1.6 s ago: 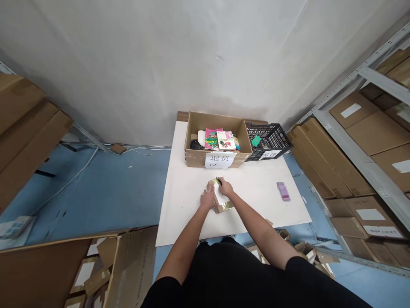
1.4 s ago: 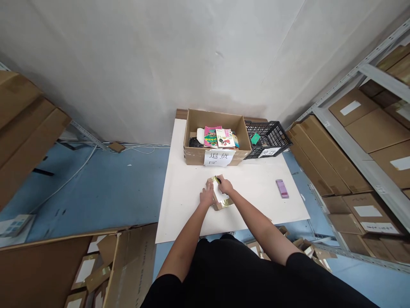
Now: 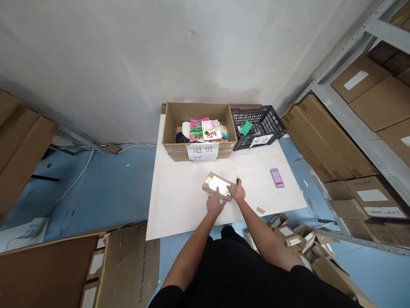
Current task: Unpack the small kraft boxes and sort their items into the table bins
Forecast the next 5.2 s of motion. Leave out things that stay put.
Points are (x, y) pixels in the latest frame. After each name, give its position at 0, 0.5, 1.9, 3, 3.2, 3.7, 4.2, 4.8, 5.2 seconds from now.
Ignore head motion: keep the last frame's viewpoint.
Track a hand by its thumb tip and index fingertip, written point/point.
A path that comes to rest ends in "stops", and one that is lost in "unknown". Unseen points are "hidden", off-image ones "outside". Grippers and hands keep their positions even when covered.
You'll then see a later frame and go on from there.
small taped kraft box with white label: (218, 186) (225, 185) (229, 187) (236, 189) (234, 187) (231, 190) (230, 190) (229, 184) (226, 190)
black and yellow utility knife: (238, 181) (241, 175) (253, 195) (249, 185) (249, 197) (252, 190) (257, 199) (253, 189) (252, 190)
left hand: (225, 199)/(216, 186) (232, 198)/(224, 188) (233, 191)/(230, 182) (229, 201)/(239, 186) (231, 201)/(236, 182) (232, 198)/(230, 188) (232, 198)/(229, 188) (227, 192)/(220, 182) (224, 196)/(217, 185)
right hand: (228, 186)/(239, 179) (235, 180)/(243, 172) (250, 191)/(248, 187) (244, 187)/(250, 179) (242, 196)/(249, 188) (251, 185)/(249, 181) (253, 195)/(251, 192) (254, 189)/(255, 186) (230, 188)/(235, 179)

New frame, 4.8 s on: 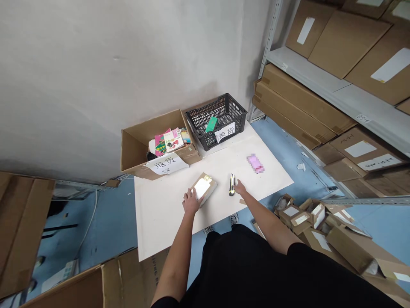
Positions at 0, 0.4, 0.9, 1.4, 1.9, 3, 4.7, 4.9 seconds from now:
small taped kraft box with white label: (203, 188) (201, 195) (202, 195) (201, 198) (190, 199) (194, 201) hidden (181, 201)
translucent white wrapping: hidden hidden hidden (202, 196) (202, 196) (202, 196) (191, 201) (191, 202)
left hand: (202, 197)/(194, 189) (200, 201)/(192, 193) (198, 199)/(191, 195) (192, 204)/(195, 208) (177, 207)/(173, 197) (192, 221)/(193, 211) unknown
right hand: (232, 184)/(234, 180) (205, 192)/(211, 181) (202, 192)/(209, 179) (201, 199)/(208, 180) (203, 193)/(208, 182) (197, 189)/(196, 179) (184, 215)/(182, 201) (185, 215)/(183, 199)

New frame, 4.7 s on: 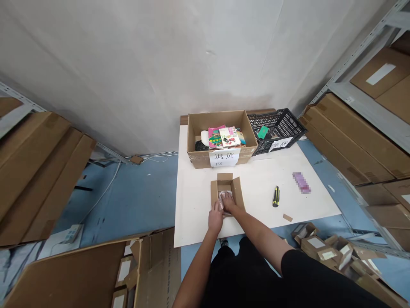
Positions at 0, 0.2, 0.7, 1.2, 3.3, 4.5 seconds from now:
small taped kraft box with white label: hidden (225, 195) (225, 197) (204, 198) (196, 201) (196, 201)
small peach-pink picture book: hidden hidden (224, 197) (238, 197) (252, 194) (294, 163)
translucent white wrapping: (224, 198) (224, 199) (225, 195) (239, 192) (244, 188) (235, 192)
right hand: (222, 210)/(220, 195) (223, 210)/(221, 194) (229, 194)/(226, 193) (243, 189)/(241, 179) (261, 208)/(253, 197) (310, 170)/(302, 158)

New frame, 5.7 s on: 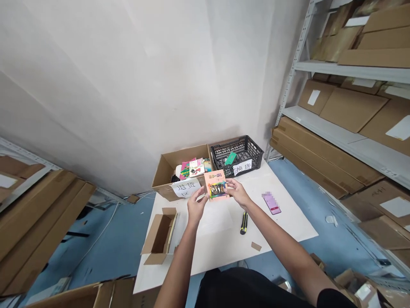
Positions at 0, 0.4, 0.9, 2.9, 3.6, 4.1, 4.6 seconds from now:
small taped kraft box with white label: (160, 235) (160, 235) (160, 235) hidden (184, 233) (242, 212) outside
small peach-pink picture book: (216, 185) (202, 178) (195, 165) hidden hidden hidden hidden
translucent white wrapping: (213, 222) (213, 222) (213, 222) (168, 224) (189, 236) (238, 214) outside
left hand: (211, 195)/(207, 186) (200, 186)/(199, 179) (184, 170)/(181, 166) unknown
right hand: (223, 190)/(222, 181) (208, 184)/(210, 174) (202, 167)/(208, 162) (168, 227)/(165, 225) (191, 254)/(188, 242) (247, 247)/(246, 243) outside

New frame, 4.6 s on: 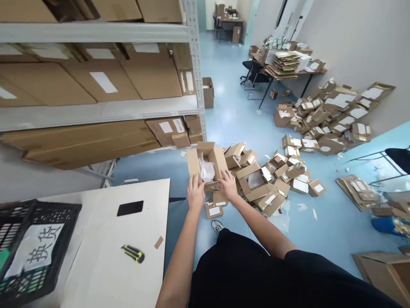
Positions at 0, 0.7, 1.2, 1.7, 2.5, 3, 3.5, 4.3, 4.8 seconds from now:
left hand: (201, 188)/(206, 184) (154, 225)/(148, 214) (98, 287)/(84, 284) (112, 259)/(102, 257) outside outside outside outside outside
right hand: (220, 184)/(217, 181) (171, 203)/(162, 197) (117, 236)/(108, 227) (137, 207)/(133, 201) (117, 269)/(102, 269) outside outside outside outside

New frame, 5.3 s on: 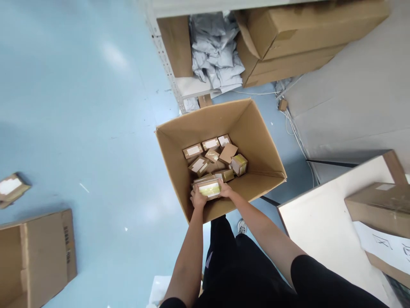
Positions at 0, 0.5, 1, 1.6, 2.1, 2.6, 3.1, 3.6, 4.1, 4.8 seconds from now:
black and yellow utility knife: (344, 303) (344, 303) (344, 303) (344, 303) (344, 303) (347, 301) (333, 282) (349, 268) (340, 280) (346, 302)
small kraft box with shiny yellow tape: (209, 187) (263, 175) (328, 260) (338, 263) (347, 274) (345, 273) (338, 272) (336, 270) (343, 274) (345, 279)
left hand: (206, 197)/(196, 185) (253, 183)/(251, 165) (325, 260)/(329, 243) (330, 250)/(334, 239) (348, 272)/(361, 267) (343, 276)/(360, 266) (337, 279)/(350, 261) (336, 280)/(345, 261) (340, 284)/(353, 266) (340, 288)/(354, 272)

